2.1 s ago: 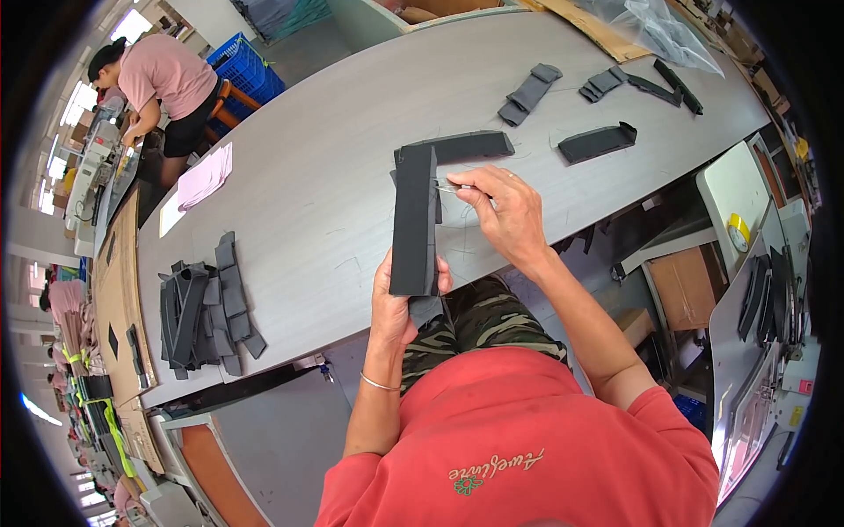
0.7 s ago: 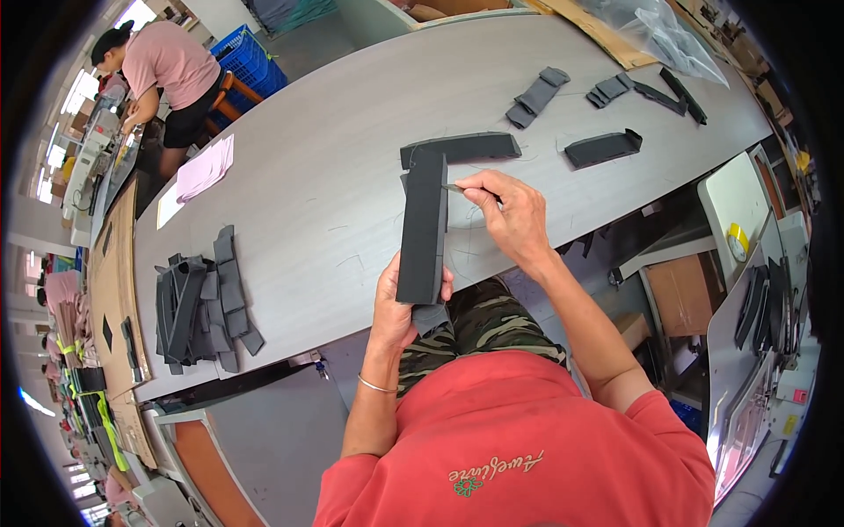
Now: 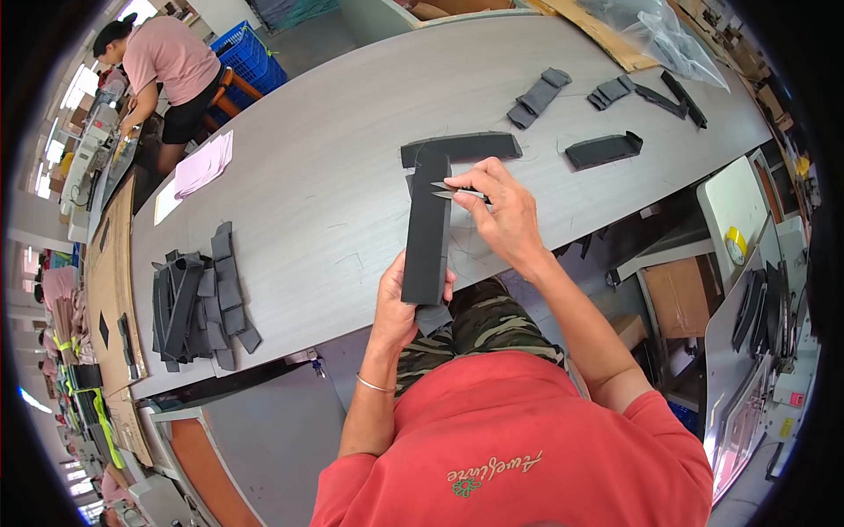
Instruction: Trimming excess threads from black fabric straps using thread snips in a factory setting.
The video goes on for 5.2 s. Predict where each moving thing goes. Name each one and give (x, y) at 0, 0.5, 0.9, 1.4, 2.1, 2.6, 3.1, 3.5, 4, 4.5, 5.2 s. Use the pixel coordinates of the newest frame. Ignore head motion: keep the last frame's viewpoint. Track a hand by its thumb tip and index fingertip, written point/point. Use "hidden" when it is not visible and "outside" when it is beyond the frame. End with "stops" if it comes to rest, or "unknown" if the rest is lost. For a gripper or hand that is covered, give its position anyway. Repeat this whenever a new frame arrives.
black fabric strap with gray loops: (427, 229) (443, 235) (393, 231) (426, 253) (412, 250) (418, 249) (420, 253) (416, 253) (409, 253) (399, 221) (391, 241)
black thread snips with yellow ribbon: (464, 194) (478, 183) (454, 250) (478, 194) (476, 213) (458, 259) (452, 246) (452, 250) (454, 236) (459, 247) (459, 230)
left hand: (433, 269)/(436, 252) (445, 278)/(448, 263) (414, 253)/(408, 240) (430, 272)/(430, 259) (406, 261)/(401, 247) (410, 258)/(406, 244) (420, 266)/(412, 257) (417, 270)/(410, 261) (413, 269)/(409, 260) (426, 280)/(419, 270) (448, 260)/(438, 263)
right hand: (459, 193)/(455, 184) (456, 180)/(450, 172) (437, 268)/(423, 238) (455, 208)/(450, 208) (463, 225)/(463, 203) (459, 262)/(450, 251) (450, 252)/(448, 242) (450, 253)/(447, 246) (445, 252)/(437, 231) (441, 261)/(439, 261) (442, 244)/(441, 248)

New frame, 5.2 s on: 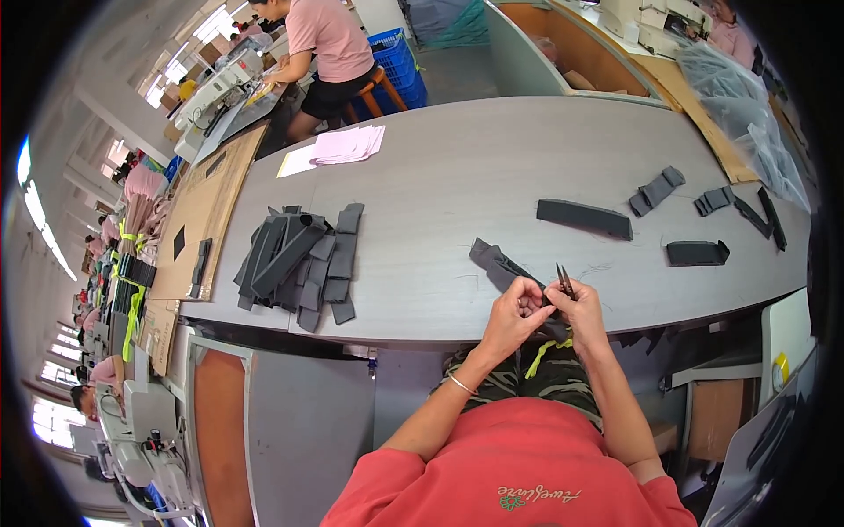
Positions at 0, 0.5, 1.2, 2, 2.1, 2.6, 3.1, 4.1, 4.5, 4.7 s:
black fabric strap with gray loops: (508, 273) (512, 259) (518, 269) (532, 265) (537, 264) (538, 262) (540, 265) (543, 266) (533, 263) (532, 261)
black thread snips with yellow ribbon: (566, 283) (559, 277) (559, 296) (580, 288) (591, 283) (581, 306) (578, 312) (580, 317) (604, 307) (602, 300)
left hand: (547, 307)/(538, 306) (532, 286)/(530, 289) (534, 292)/(531, 297) (521, 311)/(510, 326) (517, 300)/(512, 313) (556, 290)/(550, 270) (553, 321)/(551, 305) (559, 302)/(558, 298) (563, 304)/(563, 284) (534, 272)/(528, 264)
right hand: (548, 290)/(546, 294) (549, 282)/(551, 270) (561, 297)/(559, 290) (572, 291)/(570, 282) (580, 288)/(577, 275) (580, 310)/(580, 302) (578, 315)/(579, 310) (583, 318)/(580, 309) (594, 307)/(594, 295) (588, 305)/(591, 287)

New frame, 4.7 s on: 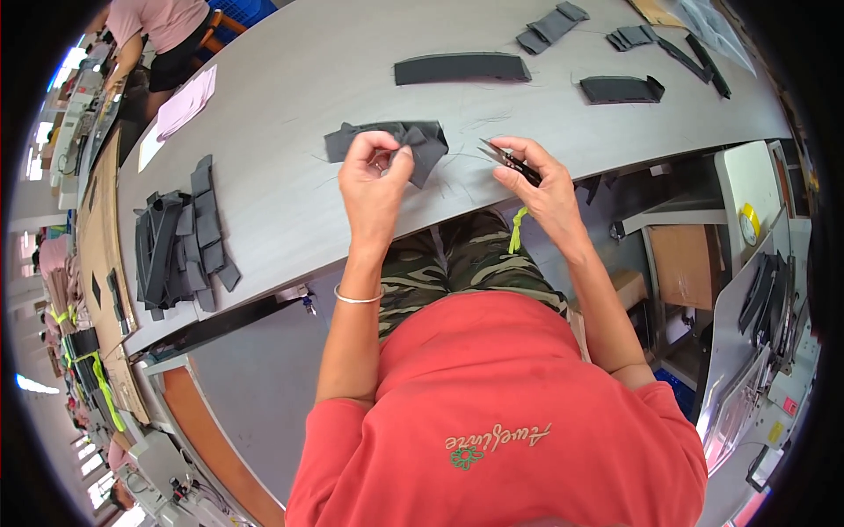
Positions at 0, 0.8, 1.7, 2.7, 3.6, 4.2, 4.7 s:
black fabric strap with gray loops: (402, 140) (415, 153) (376, 159) (335, 172) (351, 173) (349, 173) (328, 177)
black thread snips with yellow ribbon: (512, 162) (469, 153) (444, 208) (428, 175) (439, 176) (410, 176) (432, 162)
left hand: (410, 152)/(399, 145) (420, 202)/(422, 182) (379, 187)/(382, 167) (377, 190)/(345, 169) (394, 198)/(355, 174) (395, 201)/(357, 178) (366, 194)/(333, 167)
right hand: (494, 171)/(493, 149) (441, 157)/(442, 162) (459, 205)/(441, 194) (430, 181)/(425, 169) (434, 177)/(432, 170) (414, 178)/(401, 167) (433, 172)/(419, 160)

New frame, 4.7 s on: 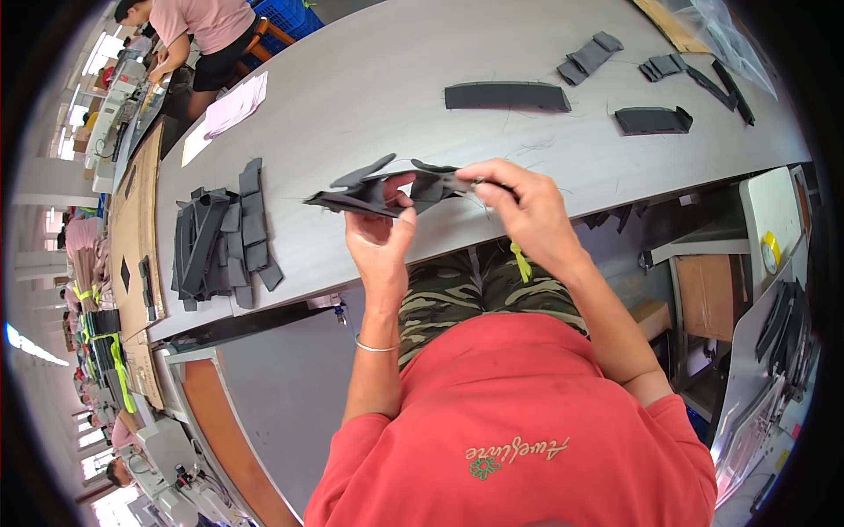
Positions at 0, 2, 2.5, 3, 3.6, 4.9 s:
black fabric strap with gray loops: (382, 191) (406, 198) (439, 227) (432, 225) (424, 233) (418, 221)
black thread snips with yellow ribbon: (480, 184) (506, 197) (466, 173) (463, 170) (474, 189) (463, 219)
left hand: (417, 210)/(386, 182) (396, 191)/(379, 177) (433, 208)/(417, 176) (430, 215)/(428, 178) (420, 222)/(435, 197) (397, 212)/(413, 208)
right hand: (480, 194)/(468, 182) (488, 211)/(478, 192) (460, 188)/(454, 162) (472, 171)/(451, 158) (484, 183)/(458, 181) (462, 221)/(449, 214)

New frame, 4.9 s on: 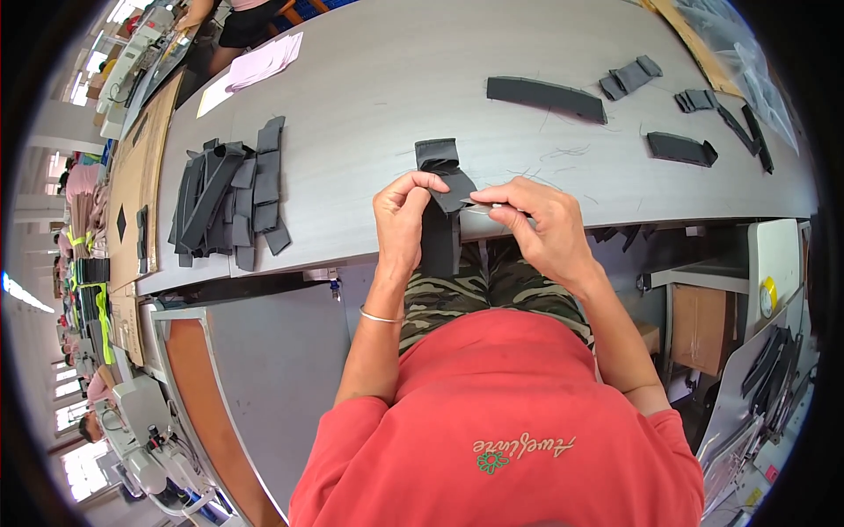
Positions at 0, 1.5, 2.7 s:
black fabric strap with gray loops: (443, 204) (467, 186) (471, 195)
black thread snips with yellow ribbon: (493, 208) (493, 189) (515, 192)
left hand: (423, 192)/(441, 189) (480, 206)/(457, 150) (484, 227)/(465, 157)
right hand: (492, 210)/(481, 201) (504, 190)/(490, 180) (499, 202)/(493, 185)

